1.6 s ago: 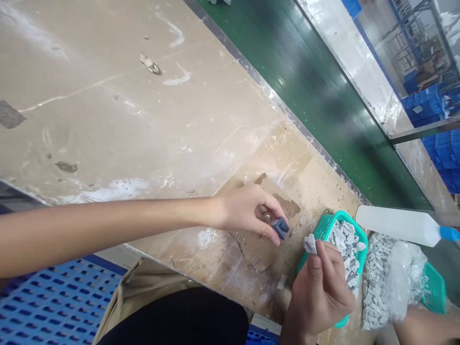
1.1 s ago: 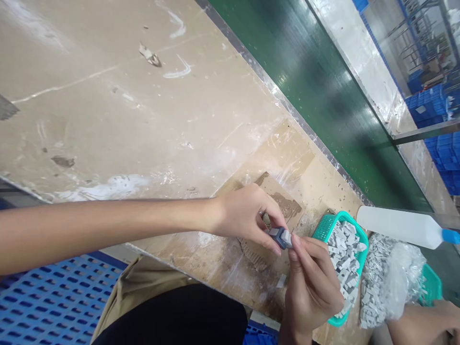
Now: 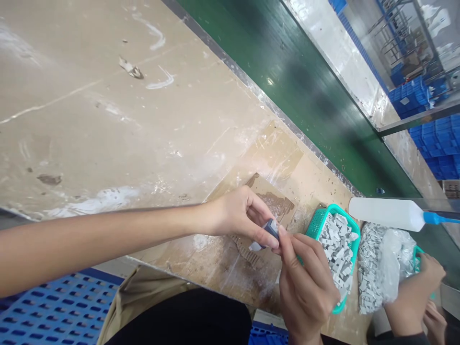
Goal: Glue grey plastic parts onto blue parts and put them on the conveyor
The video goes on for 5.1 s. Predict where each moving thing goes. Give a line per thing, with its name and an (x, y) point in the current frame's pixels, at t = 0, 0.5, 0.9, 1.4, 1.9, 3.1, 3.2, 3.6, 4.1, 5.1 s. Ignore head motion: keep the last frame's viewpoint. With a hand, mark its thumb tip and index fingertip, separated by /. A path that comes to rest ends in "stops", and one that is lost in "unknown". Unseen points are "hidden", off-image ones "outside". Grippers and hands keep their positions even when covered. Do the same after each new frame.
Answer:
blue plastic part with pale tip: (270, 230) (273, 224) (266, 226) (280, 186) (314, 190) (403, 105) stops
small grey plastic part: (275, 225) (279, 220) (271, 218) (285, 172) (313, 175) (403, 108) stops
blue plastic part with pale tip: hidden (383, 176) (383, 176) (383, 176) (383, 176) (383, 176) (383, 176) (387, 162) (418, 185) (229, 172)
small grey plastic part: hidden hidden hidden hidden hidden (354, 233) (356, 235) (349, 234) (362, 243) (272, 218)
left hand: (275, 260)/(283, 243) (274, 249)/(278, 231) (272, 249)/(266, 234) (264, 177)/(270, 169) (261, 175)/(266, 162) (342, 112)/(335, 109) (346, 128)/(340, 123) (350, 154)/(346, 149) (323, 155)/(310, 145) (271, 170)/(270, 162)
right hand: (286, 255)/(282, 234) (266, 242)/(285, 212) (255, 240)/(269, 209) (311, 247)/(336, 220) (365, 278)/(374, 265) (355, 238)/(351, 221) (357, 238)/(353, 221) (355, 238)/(338, 227) (369, 246)/(355, 226) (274, 233)/(275, 220)

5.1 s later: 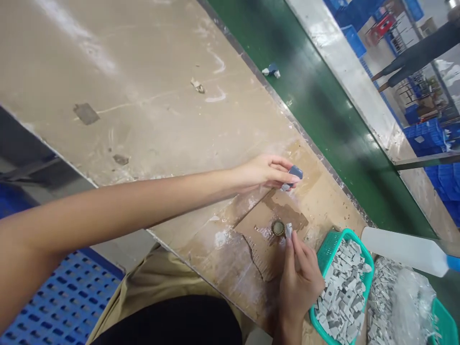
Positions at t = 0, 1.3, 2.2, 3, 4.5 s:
blue plastic part with pale tip: (295, 174) (295, 213) (297, 228) (300, 231) (298, 221)
small grey plastic part: (289, 230) (313, 249) (301, 236) (300, 234) (293, 212)
left hand: (298, 183)/(297, 175) (291, 228)/(300, 220) (288, 236)/(301, 239) (295, 234)/(302, 238) (306, 223)/(311, 212)
right hand: (290, 245)/(291, 232) (314, 260)/(322, 250) (304, 252)/(307, 241) (309, 256)/(307, 241) (316, 257)/(333, 219)

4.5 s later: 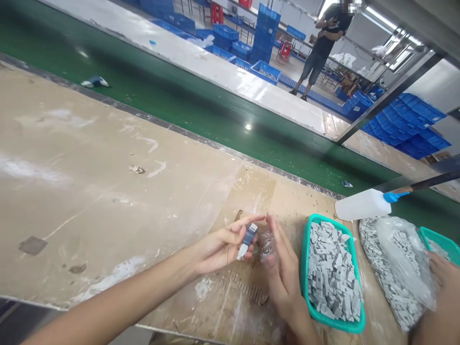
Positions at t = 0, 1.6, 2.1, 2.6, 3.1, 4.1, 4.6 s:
blue plastic part with pale tip: (249, 237) (248, 144) (230, 139) stops
small grey plastic part: (253, 228) hidden (237, 140) stops
blue plastic part with pale tip: (347, 184) (347, 184) (347, 184) (335, 168) (306, 199) (180, 220) (191, 218)
small grey plastic part: hidden hidden (355, 241) (359, 243) (337, 250) (260, 245) (256, 247)
left hand: (247, 236)/(259, 222) (260, 147)/(256, 144) (299, 162)/(300, 158) (313, 170)/(310, 163) (270, 194)/(272, 185) (234, 192)/(229, 193) (234, 195)/(232, 197)
right hand: (267, 258)/(270, 221) (328, 251)/(317, 247) (363, 241)/(345, 233) (372, 241)/(358, 242) (341, 257)/(332, 242) (262, 253)/(263, 244) (260, 254)/(259, 248)

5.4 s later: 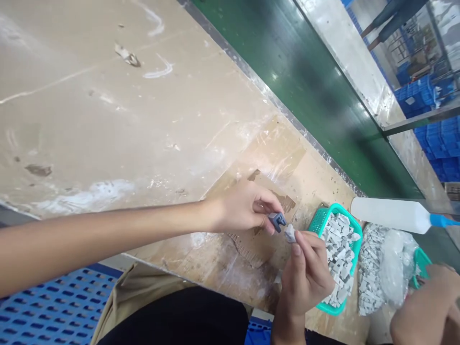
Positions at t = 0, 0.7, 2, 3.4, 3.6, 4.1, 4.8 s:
blue plastic part with pale tip: (277, 221) (274, 223) (294, 263) (324, 242) (319, 237) (317, 231) (295, 270)
small grey plastic part: (290, 233) (279, 223) (279, 243) (277, 205) (277, 207) (278, 205) (282, 241)
left hand: (270, 227)/(284, 224) (272, 226)/(279, 229) (279, 254)/(287, 255) (290, 212)/(286, 208) (289, 211)/(288, 206) (289, 214)/(293, 209) (275, 259)/(296, 254)
right hand: (296, 245)/(298, 234) (283, 240)/(285, 227) (343, 210)/(302, 181) (294, 232)/(308, 210) (293, 227)/(302, 212) (263, 264)/(306, 194) (272, 257)/(306, 240)

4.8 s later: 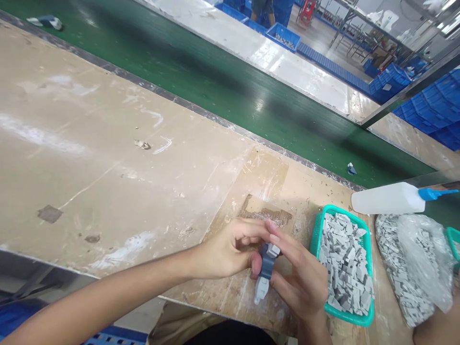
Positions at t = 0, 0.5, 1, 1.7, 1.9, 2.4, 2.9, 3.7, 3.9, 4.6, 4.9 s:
blue plastic part with pale tip: (267, 265) (267, 266) (275, 259) (270, 241) (263, 239) (247, 173) (241, 112) (213, 97) stops
small grey plastic part: (273, 250) (272, 252) (285, 249) hidden hidden hidden hidden (219, 98) stops
blue plastic part with pale tip: (351, 170) (351, 170) (351, 170) (351, 170) (351, 170) (351, 170) (351, 170) (330, 144) (308, 153) (229, 187) (234, 186)
small grey plastic part: hidden hidden hidden hidden hidden hidden (335, 223) (294, 265) (281, 245) (270, 235) (265, 233)
left hand: (266, 265)/(279, 256) (275, 257)/(278, 261) (270, 256)/(287, 243) (273, 253)/(273, 236) (264, 248)/(270, 236) (261, 178)/(259, 171) (257, 107)/(251, 105) (284, 144)/(284, 143) (272, 115)/(275, 122) (253, 185)/(256, 177) (252, 185)/(252, 183)
right hand: (263, 264)/(271, 239) (266, 265)/(271, 240) (270, 262)/(285, 238) (273, 277)/(270, 229) (264, 268)/(263, 230) (348, 250)/(343, 231) (336, 227)/(332, 227) (299, 272)/(284, 259) (282, 253)/(275, 239) (275, 246)/(273, 233) (272, 246)/(266, 233)

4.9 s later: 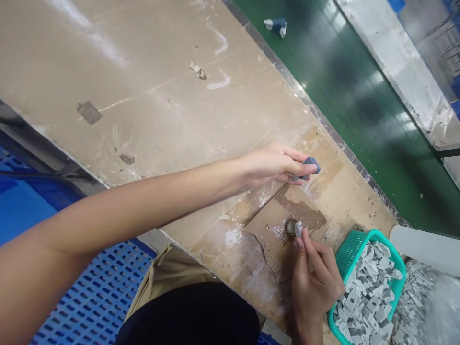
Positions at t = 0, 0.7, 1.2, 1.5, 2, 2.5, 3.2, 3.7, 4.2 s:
blue plastic part with pale tip: (310, 167) (311, 167) (315, 186) (314, 236) (315, 243) (313, 235) (321, 236) (351, 194) (352, 188)
small grey plastic part: (298, 229) (296, 228) (311, 236) (336, 254) (328, 245) (325, 233) (334, 230) (323, 172) (316, 162)
left hand: (317, 173)/(318, 171) (323, 174)/(321, 175) (321, 202)/(322, 193) (322, 258)/(323, 241) (321, 262)/(329, 253) (328, 255)/(324, 243) (332, 232)/(327, 232) (311, 180)/(328, 170) (311, 173)/(323, 163)
right hand: (301, 245)/(303, 231) (297, 243)/(300, 231) (313, 249)/(323, 237) (338, 266)/(351, 255) (330, 264)/(341, 253) (331, 261)/(334, 239) (368, 280)/(341, 224) (426, 287)/(410, 246) (356, 250)/(359, 238)

